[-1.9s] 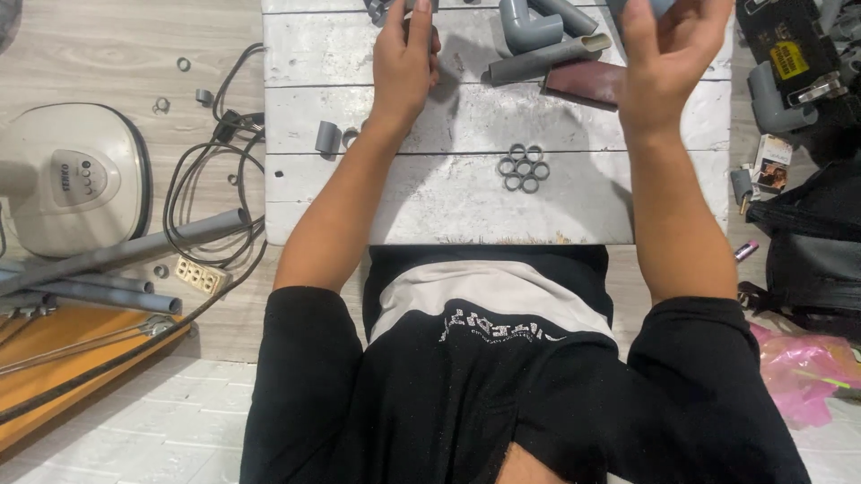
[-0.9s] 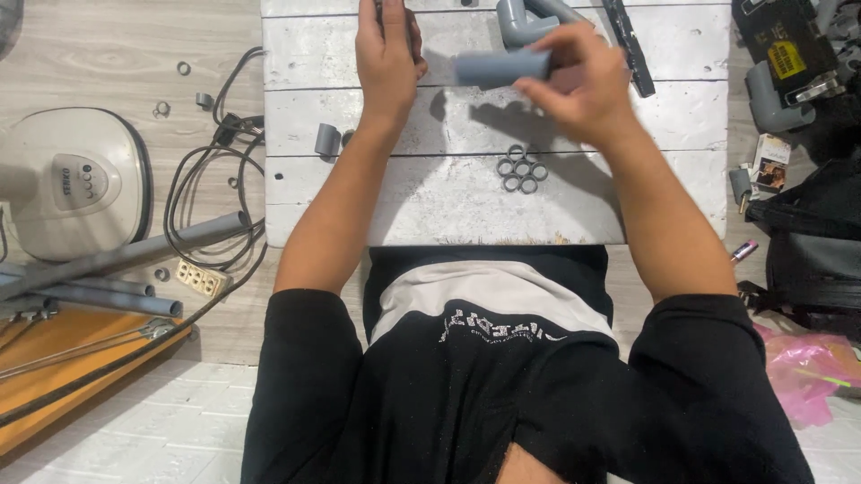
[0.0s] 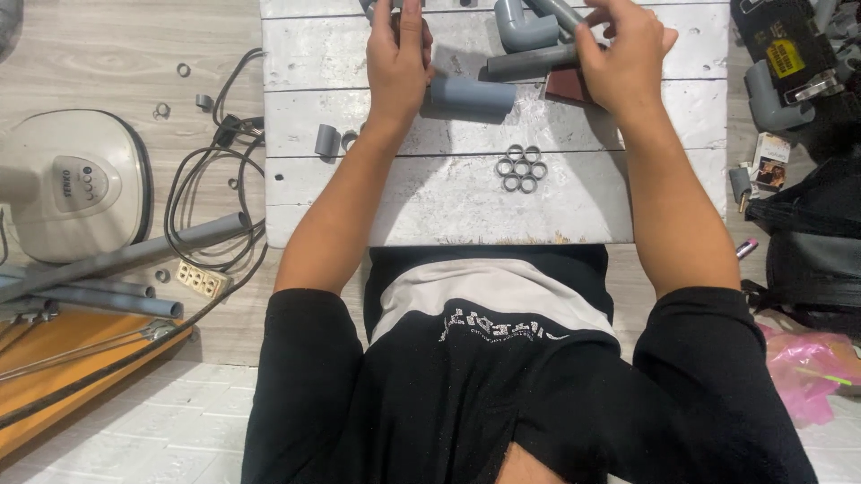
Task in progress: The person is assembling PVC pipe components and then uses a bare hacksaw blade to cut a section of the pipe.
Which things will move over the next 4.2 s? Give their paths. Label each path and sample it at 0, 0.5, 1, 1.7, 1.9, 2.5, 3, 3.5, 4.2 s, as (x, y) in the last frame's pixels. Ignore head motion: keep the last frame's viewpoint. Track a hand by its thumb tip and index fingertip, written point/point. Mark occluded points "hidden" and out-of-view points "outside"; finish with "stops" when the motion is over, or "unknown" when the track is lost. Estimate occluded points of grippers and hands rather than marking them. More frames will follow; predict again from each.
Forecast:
dark gray PVC pipe handle with joint fitting: (400, 19) (403, 18) (415, 16) (432, 3) outside outside outside outside outside
short gray PVC pipe connector: (561, 12) hidden hidden outside outside hidden hidden hidden hidden
gray PVC elbow fitting: (518, 31) (518, 31) (518, 31) (518, 31) (518, 31) (518, 31) (526, 31) outside outside
gray PVC pipe with tapered end: (543, 60) (543, 60) (543, 60) (543, 60) (543, 60) (543, 60) (526, 69) (539, 78) (539, 78)
reddish-brown sandpaper block: (570, 86) (570, 86) (570, 86) (570, 86) (570, 86) (570, 121) (569, 141) (577, 138) (577, 138)
left hand: (412, 1)/outside (419, 4)/outside (431, 11)/outside (441, 17)/outside (426, 8)/outside outside outside outside (423, 8)/outside
right hand: (585, 25)/(585, 10) outside unknown

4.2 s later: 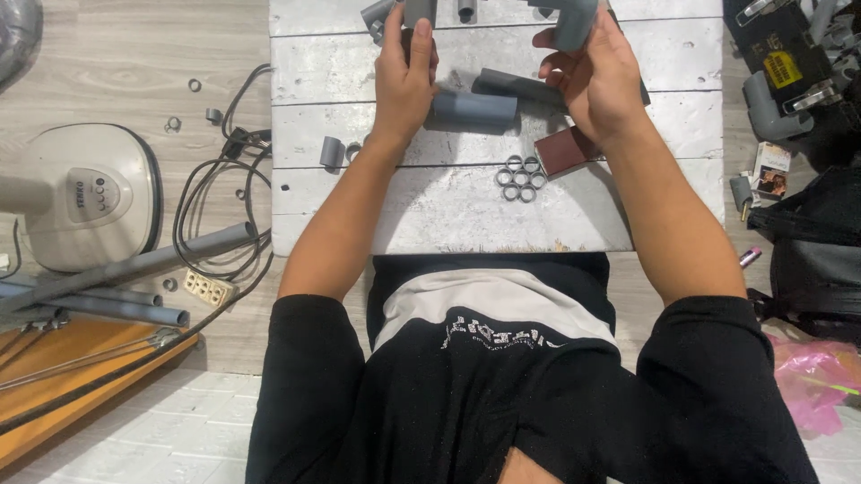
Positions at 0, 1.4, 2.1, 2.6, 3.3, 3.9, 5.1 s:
dark gray PVC pipe handle with joint fitting: (417, 16) (413, 17) (402, 19) (406, 19) (411, 20) (389, 18) (406, 19)
gray PVC pipe with tapered end: (534, 90) (534, 90) (534, 90) (534, 90) (534, 90) (528, 91) (567, 42)
left hand: (422, 26)/outside (422, 32)/outside (409, 32)/outside (411, 33)/outside (413, 32)/outside (390, 20)/(400, 4) (410, 29)/outside
right hand: (590, 16)/(567, 10) (567, 31)/outside (568, 33)/outside (570, 32)/outside (573, 39)/outside (533, 91)/(535, 61) (564, 42)/(573, 18)

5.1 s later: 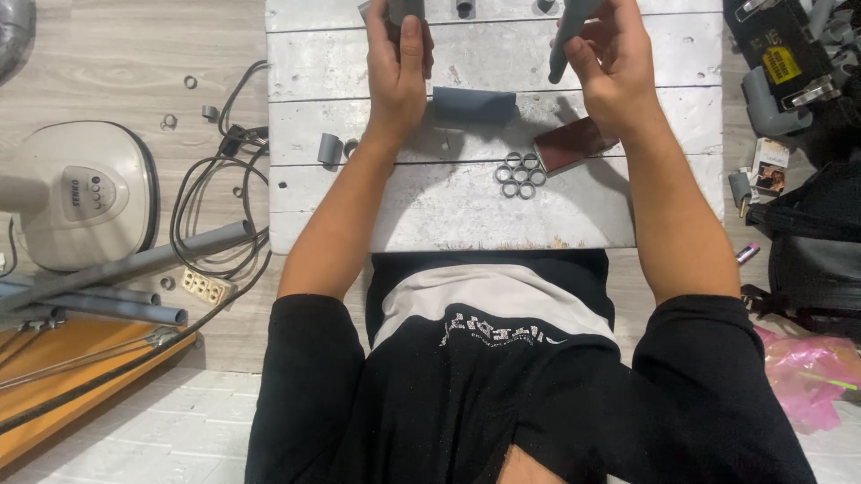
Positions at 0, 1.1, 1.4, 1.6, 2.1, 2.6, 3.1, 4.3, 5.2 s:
dark gray PVC pipe handle with joint fitting: (405, 12) (430, 22) (428, 24) (428, 24) (425, 25) (421, 25) (421, 25) (430, 36) (424, 35)
gray PVC pipe with tapered end: (569, 35) (564, 33) (564, 33) (563, 34) (563, 33) (578, 24) (578, 23) (600, 25) (619, 31)
left hand: (409, 23)/outside (446, 36)/outside (452, 43)/(438, 8) (446, 47)/(445, 22) (444, 42)/(444, 26) (444, 36)/(443, 27) (446, 33)/(443, 28) (439, 31)/(445, 36) (437, 47)/(446, 35)
right hand: (566, 35)/(574, 10) (567, 35)/(578, 11) (563, 29)/(571, 16) (564, 35)/(569, 16) (554, 48)/(564, 18) (554, 42)/(576, 16) (563, 34)/(567, 26) (583, 22)/(588, 33) (597, 13)/(602, 28)

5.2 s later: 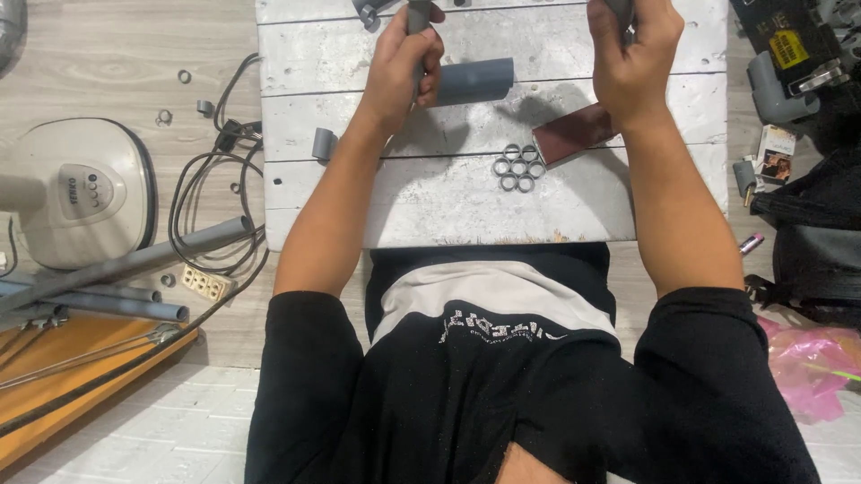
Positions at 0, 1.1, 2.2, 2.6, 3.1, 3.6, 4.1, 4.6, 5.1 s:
dark gray PVC pipe handle with joint fitting: (418, 24) (403, 25) (430, 27) (412, 27) (413, 27) (426, 28) (418, 27) (420, 26) (387, 23)
gray PVC pipe with tapered end: (620, 16) (603, 22) (615, 22) (602, 30) (603, 30) (610, 24) (597, 23) (592, 21) (621, 14)
left hand: (432, 36)/(441, 23) (437, 31)/(426, 36) (452, 41)/(455, 29) (438, 31)/(442, 37) (438, 30)/(442, 22) (450, 41)/(452, 25) (441, 35)/(440, 31) (443, 38)/(439, 33) (418, 27)/(419, 38)
right hand: outside/(603, 14) (570, 23)/(597, 49) (572, 14)/(583, 47) (560, 30)/(572, 69) (561, 30)/(576, 70) (575, 11)/(587, 47) (565, 21)/(578, 51) (558, 26)/(579, 47) (583, 7)/(600, 30)

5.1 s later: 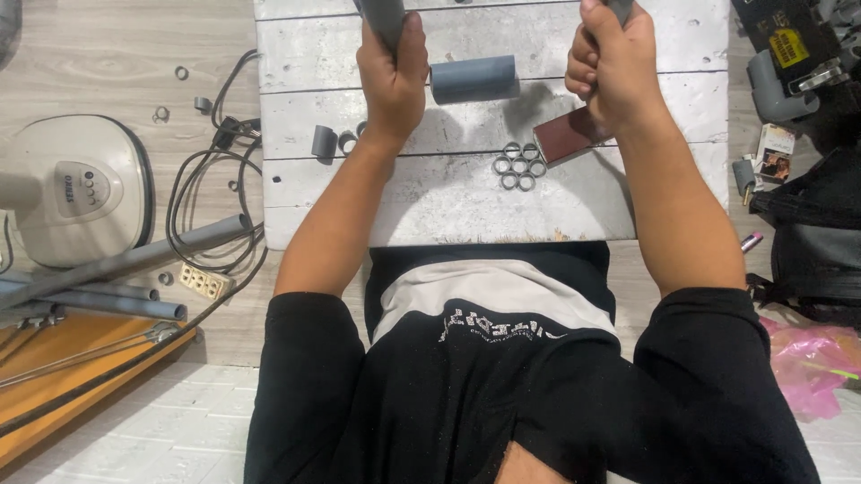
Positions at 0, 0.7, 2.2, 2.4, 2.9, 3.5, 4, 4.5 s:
dark gray PVC pipe handle with joint fitting: (385, 19) (433, 26) (385, 18) (387, 16) (347, 14) (398, 18) (438, 22) (436, 19)
left hand: (415, 23)/(417, 35) (451, 46)/(445, 42) (428, 32)/(429, 54) (420, 20)/(422, 36) (388, 13)/(389, 29) (427, 28)/(428, 36) (448, 42)/(446, 34) (456, 44)/(452, 47)

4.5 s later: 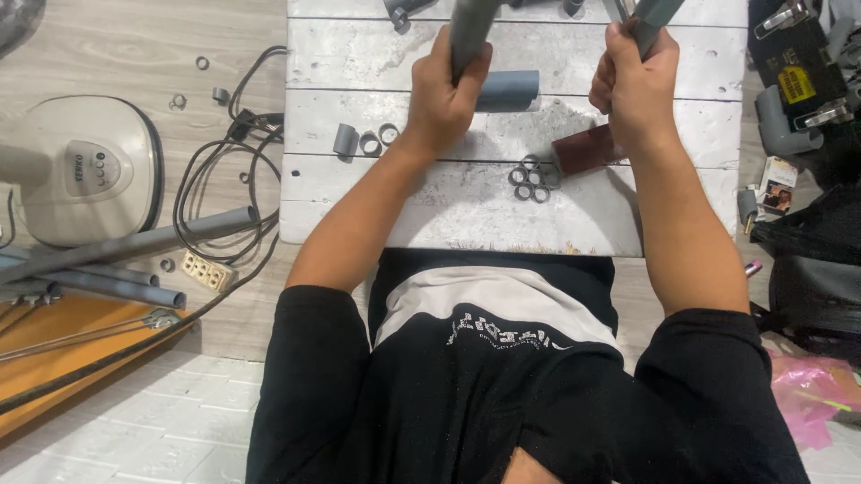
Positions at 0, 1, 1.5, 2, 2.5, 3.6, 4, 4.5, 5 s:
dark gray PVC pipe handle with joint fitting: (470, 30) (456, 24) (454, 28) (465, 31) (429, 24) (432, 16) (408, 11) outside (402, 5)
short gray PVC pipe connector: hidden (416, 90) (456, 72) (499, 53) (547, 32) (361, 30) (292, 29) (285, 11) hidden
left hand: (487, 55)/(482, 58) (485, 56)/(481, 81) (477, 45)/(477, 50) (483, 53)/(485, 45) (447, 40)/(445, 50) (462, 47)/(460, 58) (442, 27)/(443, 51) (418, 13)/(424, 39) (440, 25)/(444, 47)
right hand: (611, 22)/(623, 44) (609, 22)/(619, 45) (610, 22)/(621, 49) (606, 20)/(620, 55) (605, 22)/(617, 54) (602, 25)/(613, 52) (603, 26)/(616, 53) (600, 29)/(612, 53) (604, 25)/(613, 61)

